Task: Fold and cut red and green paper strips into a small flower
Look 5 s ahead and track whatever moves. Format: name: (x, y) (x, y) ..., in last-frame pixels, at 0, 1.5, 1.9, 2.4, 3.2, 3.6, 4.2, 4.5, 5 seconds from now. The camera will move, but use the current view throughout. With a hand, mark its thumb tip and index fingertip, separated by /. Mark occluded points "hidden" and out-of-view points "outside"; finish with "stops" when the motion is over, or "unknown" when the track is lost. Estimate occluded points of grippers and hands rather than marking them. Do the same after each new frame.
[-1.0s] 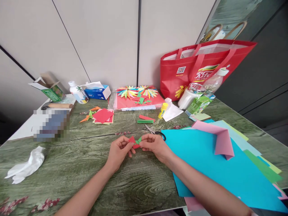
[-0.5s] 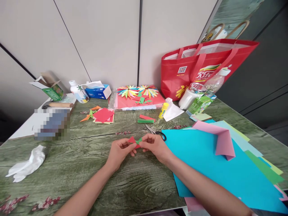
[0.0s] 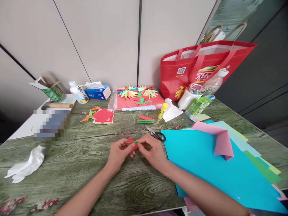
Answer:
red and green folded paper flower: (134, 143) (136, 145) (136, 146) (136, 147) (134, 149) (134, 149) (134, 151) (134, 151) (134, 154)
left hand: (137, 145)/(135, 149) (138, 148)/(137, 147) (138, 149)/(136, 147) (139, 151)/(135, 149) (134, 153)/(135, 152) (134, 152)/(136, 151) (135, 154)/(136, 154) (135, 156)/(135, 155) (135, 158)/(134, 155)
right hand: (140, 145)/(137, 145) (140, 147)/(139, 144) (141, 147)/(140, 146) (141, 148)/(141, 147) (140, 152)/(140, 150) (140, 153)/(137, 148) (141, 153)/(139, 153) (142, 155)/(138, 156) (143, 158)/(140, 159)

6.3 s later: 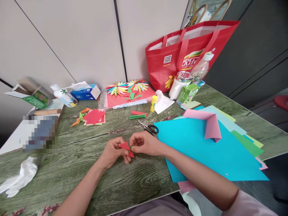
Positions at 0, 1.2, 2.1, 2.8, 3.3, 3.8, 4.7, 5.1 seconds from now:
red and green folded paper flower: (127, 149) (125, 142) (122, 138) (122, 138) (125, 139) (127, 141) stops
left hand: (132, 151)/(125, 150) (127, 144)/(127, 143) (124, 141)/(122, 139) (123, 140)/(123, 139) (125, 140)/(126, 139) (129, 144)/(130, 143) stops
right hand: (131, 150)/(132, 148) (129, 143)/(129, 140) (137, 165)/(127, 170) unknown

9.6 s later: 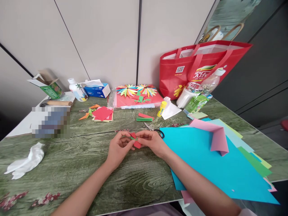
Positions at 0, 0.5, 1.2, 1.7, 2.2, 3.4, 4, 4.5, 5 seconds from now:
left hand: (135, 141)/(130, 137) (133, 140)/(134, 137) (133, 140)/(134, 139) (134, 139)/(131, 139) (136, 142)/(131, 138) (133, 138)/(134, 139) (134, 139)/(135, 139) (135, 141)/(137, 140) (133, 138)/(133, 137)
right hand: (137, 140)/(135, 137) (137, 142)/(135, 131) (136, 144)/(136, 135) (136, 143)/(133, 133) (136, 140)/(133, 138) (136, 141)/(135, 136) (137, 139)/(136, 137) (136, 142)/(138, 144) (135, 142)/(136, 139)

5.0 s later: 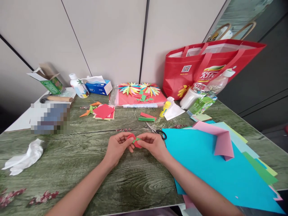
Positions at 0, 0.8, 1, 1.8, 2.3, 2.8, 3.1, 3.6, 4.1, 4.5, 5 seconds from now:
left hand: (136, 139)/(135, 137) (134, 136)/(135, 134) (134, 137)/(135, 133) (137, 142)/(137, 134) (137, 141)/(136, 138) (137, 140)/(136, 138) (138, 141)/(135, 139) (137, 140)/(136, 142) (138, 141)/(136, 142) (137, 141)/(137, 139) (139, 143)/(139, 141)
right hand: (137, 143)/(138, 140) (139, 142)/(136, 136) (138, 142)/(136, 136) (141, 138)/(138, 134) (138, 141)/(136, 135) (140, 139)/(141, 137) (140, 139)/(139, 136) (140, 139)/(140, 136) (141, 139)/(138, 136) stops

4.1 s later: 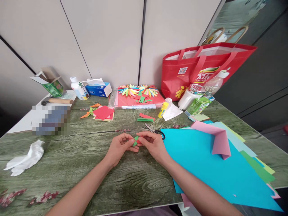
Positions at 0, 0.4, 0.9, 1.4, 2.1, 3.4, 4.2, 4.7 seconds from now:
right hand: (139, 138)/(137, 136) (138, 138)/(137, 135) (138, 140)/(136, 136) (136, 144)/(134, 137) (135, 144)/(134, 138) (135, 146)/(134, 139) (133, 148)/(135, 142) (133, 146)/(137, 144)

